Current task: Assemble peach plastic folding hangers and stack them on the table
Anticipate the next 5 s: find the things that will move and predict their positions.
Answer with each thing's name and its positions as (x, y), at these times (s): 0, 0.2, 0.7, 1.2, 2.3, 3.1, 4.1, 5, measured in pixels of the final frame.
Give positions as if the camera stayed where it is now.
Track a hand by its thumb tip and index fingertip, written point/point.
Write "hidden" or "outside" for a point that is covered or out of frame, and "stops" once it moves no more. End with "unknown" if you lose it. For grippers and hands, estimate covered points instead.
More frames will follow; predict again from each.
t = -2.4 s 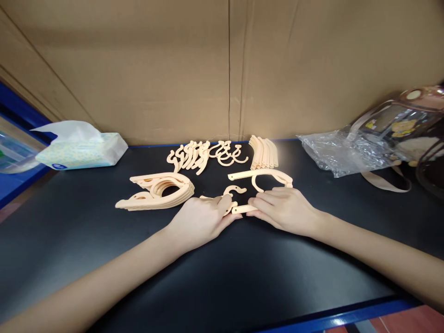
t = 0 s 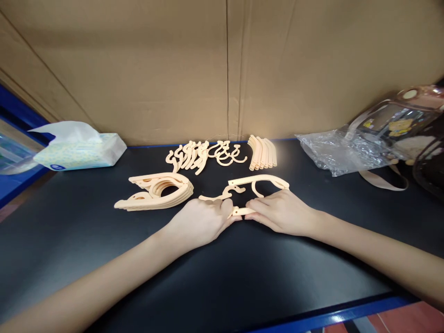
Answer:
peach folding hanger body with hook: (265, 189) (264, 190) (265, 191) (266, 192) (265, 191) (258, 194) stops
peach curved hanger clip piece: (230, 214) (231, 214) (229, 214) (229, 216) (227, 216) hidden (240, 196) (247, 195)
left hand: (236, 213)/(221, 215) (236, 213)/(221, 215) (235, 215)/(222, 216) (235, 215)/(220, 217) (234, 216)/(219, 220) (239, 228)/(226, 229) (228, 228)/(243, 225) (230, 226)/(241, 228)
right hand: (248, 216)/(256, 213) (247, 216)/(255, 213) (248, 216)/(258, 216) (249, 217)/(259, 216) (249, 216)/(259, 216) (250, 223)/(252, 214) (263, 183)/(263, 184) (265, 180)/(260, 178)

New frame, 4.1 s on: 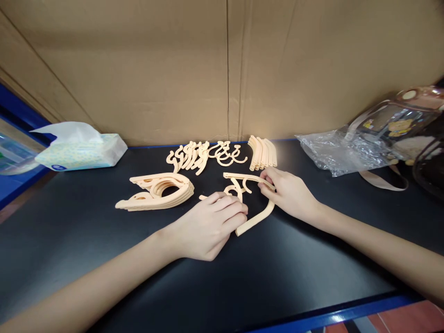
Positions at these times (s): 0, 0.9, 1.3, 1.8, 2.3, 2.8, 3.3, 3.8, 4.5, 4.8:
peach folding hanger body with hook: (258, 198) (259, 197) (258, 198) (258, 198) (255, 195) (249, 199) (251, 197) (252, 203) (259, 226) (255, 233)
peach curved hanger clip piece: (240, 196) (248, 195) (248, 197) (250, 204) (257, 210) (235, 199) (233, 200) (229, 196) (235, 204) (237, 206)
left hand: (228, 227)/(243, 225) (231, 226)/(241, 228) (242, 235)/(240, 229) (241, 238)/(247, 230) (233, 231)/(252, 227) (228, 208)/(238, 196) (235, 205)/(234, 196) (240, 215)/(239, 208) (240, 228)/(239, 226) (241, 232)/(241, 228)
right hand: (263, 183)/(264, 184) (265, 180)/(260, 178) (264, 181)/(260, 176) (264, 181)/(258, 174) (260, 185)/(254, 177) (257, 196)/(247, 185) (258, 194)/(247, 182) (260, 200)/(250, 190) (271, 183)/(259, 186) (257, 189)/(244, 191)

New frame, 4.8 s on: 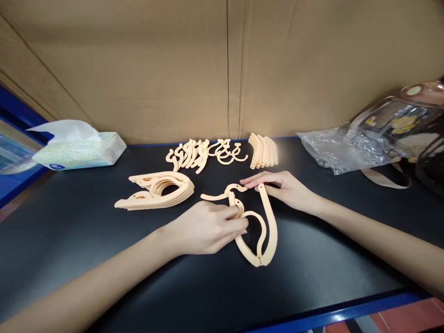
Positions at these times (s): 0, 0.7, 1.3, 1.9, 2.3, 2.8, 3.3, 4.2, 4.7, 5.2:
peach folding hanger body with hook: (256, 232) (240, 234) (221, 213) (221, 210) (218, 207) (224, 209) (224, 208) (223, 201) stops
peach curved hanger clip piece: (238, 204) (236, 209) (235, 193) (233, 188) stops
peach curved hanger clip piece: (227, 191) (239, 187) (266, 191) (266, 201) (272, 201) (270, 199) (271, 212) (261, 202) (261, 203) (264, 207)
left hand: (242, 231)/(242, 227) (229, 217)/(240, 210) (220, 200)/(230, 198) (220, 199)/(231, 195) (243, 230)/(245, 224) (246, 233)/(235, 212) (246, 225)/(233, 210) (245, 219)/(238, 221) (245, 218)/(236, 221) (244, 221)/(241, 223)
right hand: (258, 187)/(245, 190) (260, 190)/(250, 189) (275, 187)/(281, 195) (280, 202)/(267, 207) (268, 207)/(274, 206) (266, 208)/(269, 205) (267, 217)/(272, 219) (262, 202)/(275, 210) (261, 204)/(272, 214) (258, 214)/(268, 213)

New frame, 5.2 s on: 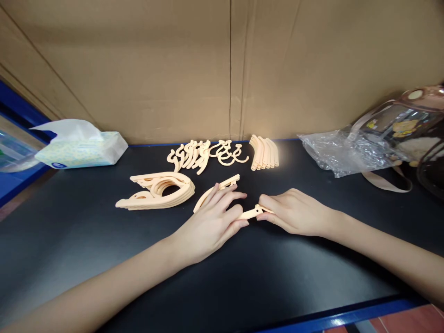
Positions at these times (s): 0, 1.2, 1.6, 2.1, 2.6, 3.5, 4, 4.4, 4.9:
peach folding hanger body with hook: (223, 203) (225, 207) (225, 206) (224, 208) (223, 211) (223, 214) (224, 215) (231, 209) (245, 212)
peach curved hanger clip piece: (232, 187) (234, 188) (235, 189) (231, 185) (228, 182) (230, 186) (231, 191) (232, 194) (233, 199)
peach curved hanger clip piece: (265, 209) (269, 216) (268, 218) (270, 218) (257, 212) (250, 212) (249, 229) (252, 213) (256, 196)
left hand: (245, 223)/(241, 224) (247, 226)/(244, 226) (247, 226)/(243, 228) (251, 234)/(239, 211) (223, 204)/(235, 193) (222, 196)/(229, 198) (218, 196)/(232, 195) (232, 199)/(235, 194) (222, 201)/(241, 194)
right hand: (259, 216)/(268, 215) (260, 220)/(272, 212) (261, 220)/(273, 214) (263, 221)/(270, 217) (266, 225)/(260, 226) (255, 238)/(248, 223) (257, 261)/(248, 241) (266, 233)/(246, 235) (274, 191)/(254, 194)

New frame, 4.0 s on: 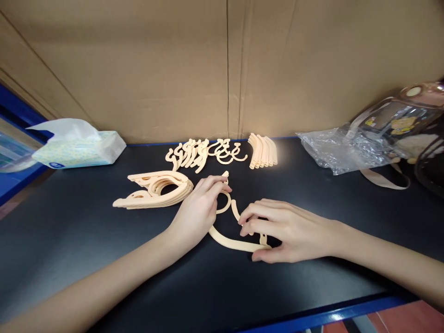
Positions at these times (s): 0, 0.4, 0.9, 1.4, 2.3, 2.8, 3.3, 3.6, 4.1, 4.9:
peach folding hanger body with hook: (222, 214) (229, 207) (243, 210) (248, 212) (251, 208) (254, 204) (254, 204) (254, 205) (254, 205) (180, 178)
peach curved hanger clip piece: (229, 189) (230, 193) (232, 197) (235, 200) (234, 199) (237, 196) (237, 196) (237, 196) (213, 186) (165, 166)
peach curved hanger clip piece: (247, 227) (251, 211) (254, 195) (247, 191) (234, 214) (236, 211) (236, 212) (236, 212) (236, 212) (156, 185)
left hand: (217, 194)/(231, 194) (230, 197)/(234, 193) (220, 200)/(239, 192) (226, 207)/(244, 193) (245, 226)/(242, 188) (248, 228)/(244, 191) (247, 228)/(244, 192) (247, 229)/(246, 193) (247, 229)/(246, 195) (175, 197)/(176, 156)
right hand: (255, 259)/(246, 239) (264, 231)/(244, 233) (272, 190)/(252, 193) (263, 195)/(250, 192) (255, 197)/(261, 200) (255, 190)/(264, 201) (256, 192)/(266, 203) (256, 192)/(266, 203) (256, 192)/(265, 204) (252, 215)/(239, 191)

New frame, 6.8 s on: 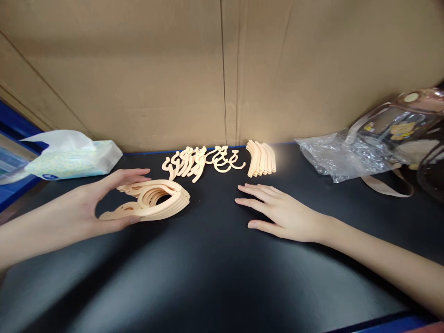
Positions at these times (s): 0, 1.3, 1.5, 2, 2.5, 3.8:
left hand: (141, 213)/(145, 172) (132, 218)/(139, 176) (131, 218)/(138, 177) (130, 217)/(138, 176) (135, 217)/(142, 173) (135, 216)/(135, 168)

